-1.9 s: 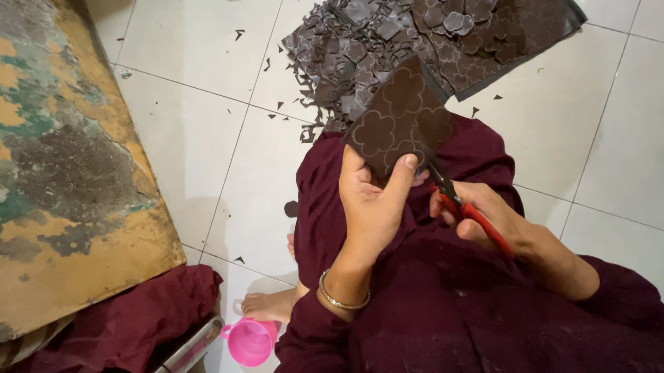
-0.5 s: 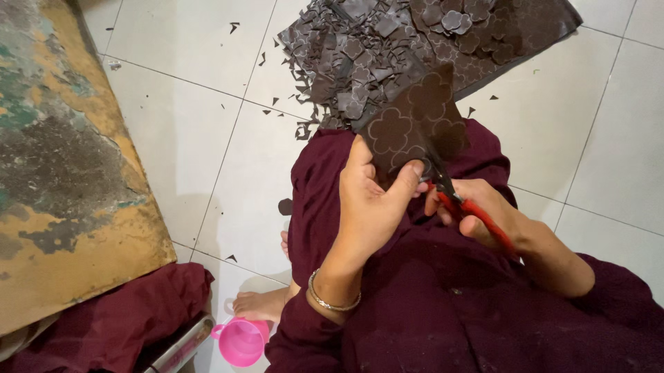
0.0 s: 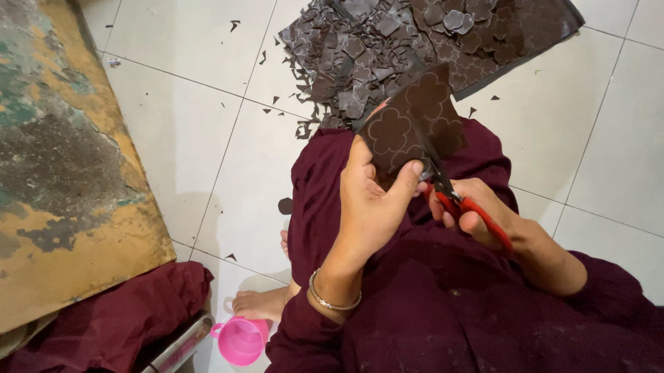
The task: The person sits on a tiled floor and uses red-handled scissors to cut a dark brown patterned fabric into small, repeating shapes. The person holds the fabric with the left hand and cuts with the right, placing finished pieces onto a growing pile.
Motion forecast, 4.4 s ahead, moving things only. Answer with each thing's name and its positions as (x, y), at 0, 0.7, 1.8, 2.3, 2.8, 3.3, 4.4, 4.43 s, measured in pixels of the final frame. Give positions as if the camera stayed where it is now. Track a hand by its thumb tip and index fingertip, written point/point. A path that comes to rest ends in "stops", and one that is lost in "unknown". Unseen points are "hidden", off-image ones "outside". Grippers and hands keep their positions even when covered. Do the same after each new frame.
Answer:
brown flower-patterned fabric piece: (399, 133) (402, 140) (398, 141) (402, 144) (402, 145) (399, 152) (396, 169) (396, 169)
larger brown fabric offcut: hidden hidden hidden hidden hidden (439, 118) (420, 126) (420, 127)
left hand: (416, 165)/(387, 112) (415, 168)/(392, 103) (412, 147)/(395, 118) (414, 152)/(389, 113) (416, 156)/(390, 115) (414, 159)/(390, 116) (405, 159)/(404, 139) (404, 159)/(404, 139)
right hand: (475, 222)/(448, 220) (481, 221)/(425, 211) (468, 227)/(432, 215) (476, 225)/(434, 221) (473, 234)/(443, 223) (474, 233)/(452, 224) (471, 203)/(440, 219) (470, 201)/(440, 219)

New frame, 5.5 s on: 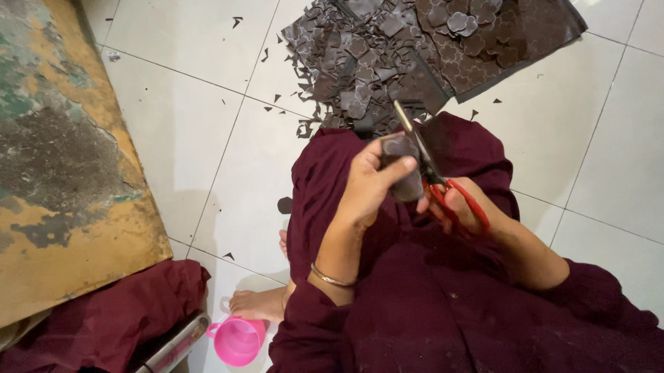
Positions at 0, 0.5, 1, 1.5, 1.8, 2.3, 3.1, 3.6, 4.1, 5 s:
red-handled scissors: (432, 176) (504, 133) (445, 185) (444, 190) (445, 192) (448, 190) (453, 187) (450, 190) (454, 190) (457, 192)
brown flower-patterned fabric piece: (403, 169) (422, 156) (402, 138) (410, 152) (410, 154) (410, 156) (405, 162) (403, 172) (401, 170) (410, 166)
left hand: (410, 160)/(409, 146) (422, 166)/(416, 151) (405, 153)/(395, 136) (423, 162)/(409, 145) (422, 166)/(407, 146) (422, 168)/(408, 145) (419, 167)/(405, 145) (421, 168)/(390, 136) (418, 170)/(388, 135) (427, 172)/(392, 133)
right hand: (459, 195)/(428, 211) (464, 164)/(457, 168) (458, 225)/(417, 187) (472, 234)/(419, 202) (477, 238)/(430, 212) (481, 237)/(447, 221) (481, 234)/(459, 220) (489, 233)/(447, 220) (496, 226)/(469, 224) (491, 244)/(427, 185)

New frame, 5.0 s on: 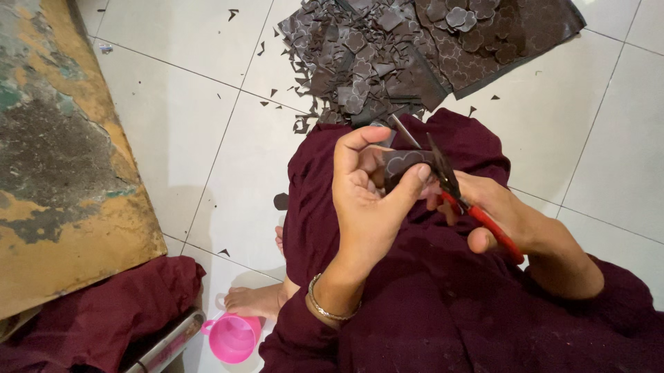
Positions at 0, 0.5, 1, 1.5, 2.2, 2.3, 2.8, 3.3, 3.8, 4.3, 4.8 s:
red-handled scissors: (451, 190) (449, 190) (452, 190) (439, 192) (461, 178) (456, 184) (452, 190) (449, 190) (458, 190) (456, 187) (452, 189)
left hand: (421, 170)/(386, 130) (422, 175)/(381, 131) (419, 171)/(379, 129) (417, 162)/(386, 136) (412, 165)/(408, 151) (417, 167)/(414, 158) (421, 172)/(409, 163) (422, 170)/(411, 161) (414, 169)/(403, 160) (411, 168)/(407, 161) (420, 176)/(413, 170)
right hand: (486, 243)/(422, 182) (492, 238)/(436, 215) (495, 235)/(460, 227) (480, 229)/(431, 226) (491, 232)/(431, 189) (489, 242)/(428, 191) (488, 240)/(431, 209) (477, 237)/(444, 220) (489, 237)/(464, 225) (488, 242)/(430, 196) (484, 242)/(429, 206)

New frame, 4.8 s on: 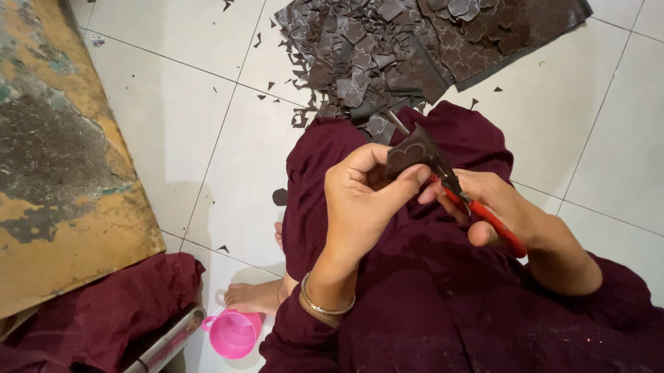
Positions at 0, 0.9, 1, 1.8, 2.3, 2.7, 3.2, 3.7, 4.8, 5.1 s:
red-handled scissors: (451, 183) (449, 188) (451, 187) (459, 180) (451, 183) (451, 183) (451, 186) (446, 185) (459, 132) (444, 118)
brown flower-patterned fabric piece: (409, 153) (403, 157) (402, 157) (394, 145) (407, 156) (404, 153) (402, 152) (401, 148) (417, 137) (421, 145)
left hand: (418, 171)/(411, 165) (414, 165)/(407, 169) (412, 165)/(406, 168) (404, 157)/(399, 148) (418, 166)/(416, 162) (417, 162)/(413, 164) (416, 157)/(407, 166) (417, 152)/(404, 166) (400, 141)/(409, 130) (401, 139)/(408, 136)
right hand: (484, 238)/(428, 201) (487, 238)/(454, 223) (489, 236)/(459, 223) (498, 229)/(433, 196) (482, 235)/(426, 198) (490, 233)/(455, 218) (487, 227)/(460, 222) (481, 228)/(456, 223) (444, 159)/(436, 155) (433, 154)/(442, 164)

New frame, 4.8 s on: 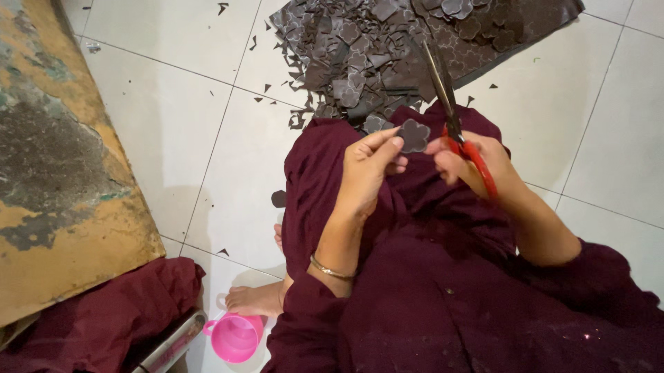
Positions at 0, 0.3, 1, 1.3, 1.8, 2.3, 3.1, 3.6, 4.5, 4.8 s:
red-handled scissors: (454, 130) (439, 117) (477, 96) (470, 96) (436, 84) (421, 73) (420, 84) (408, 86) (393, 103) (393, 104)
small brown fabric piece: (377, 124) (377, 124) hidden hidden hidden hidden hidden (366, 77) stops
larger brown fabric offcut: hidden hidden hidden hidden (404, 100) (396, 76) hidden hidden hidden hidden
left hand: (397, 141)/(405, 130) (398, 139)/(404, 135) (387, 127)/(380, 115) (377, 112)/(368, 105) (402, 90)/(391, 92) (360, 73)/(375, 74) (392, 81)/(383, 80) (370, 79)/(362, 76) (372, 81)/(363, 78) (376, 81)/(364, 78)
right hand: (440, 157)/(433, 153) (430, 152)/(439, 162) (465, 108)/(474, 117) (459, 119)/(474, 116) (422, 93)/(424, 89) (406, 83)/(408, 75) (399, 107)/(404, 97) (400, 97)/(389, 102) (388, 117)/(383, 131) (392, 109)/(375, 125)

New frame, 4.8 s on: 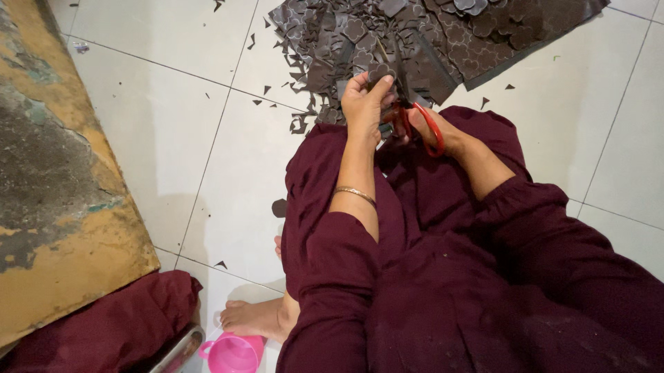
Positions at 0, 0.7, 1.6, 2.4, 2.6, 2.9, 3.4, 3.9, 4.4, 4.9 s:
red-handled scissors: (406, 103) (406, 102) (403, 107) (402, 112) (402, 111) (403, 113) (401, 112) stops
small brown fabric piece: (381, 76) (379, 78) (371, 81) (365, 87) stops
left hand: (388, 78)/(375, 75) (389, 78)/(379, 73) (384, 79)/(372, 70) (381, 82)/(370, 78) (380, 82)/(371, 81) (382, 82)/(368, 77) (380, 82)/(366, 76) (379, 82)/(365, 73) (377, 85)/(363, 76) (375, 85)/(360, 76)
right hand: (405, 108)/(386, 124) (406, 106)/(401, 126) (419, 111)/(390, 132) (409, 114)/(387, 135) (401, 112)/(393, 137) (416, 115)/(395, 140) (402, 117)/(393, 135) (402, 123)/(396, 135) (410, 120)/(387, 137) (400, 116)/(387, 139)

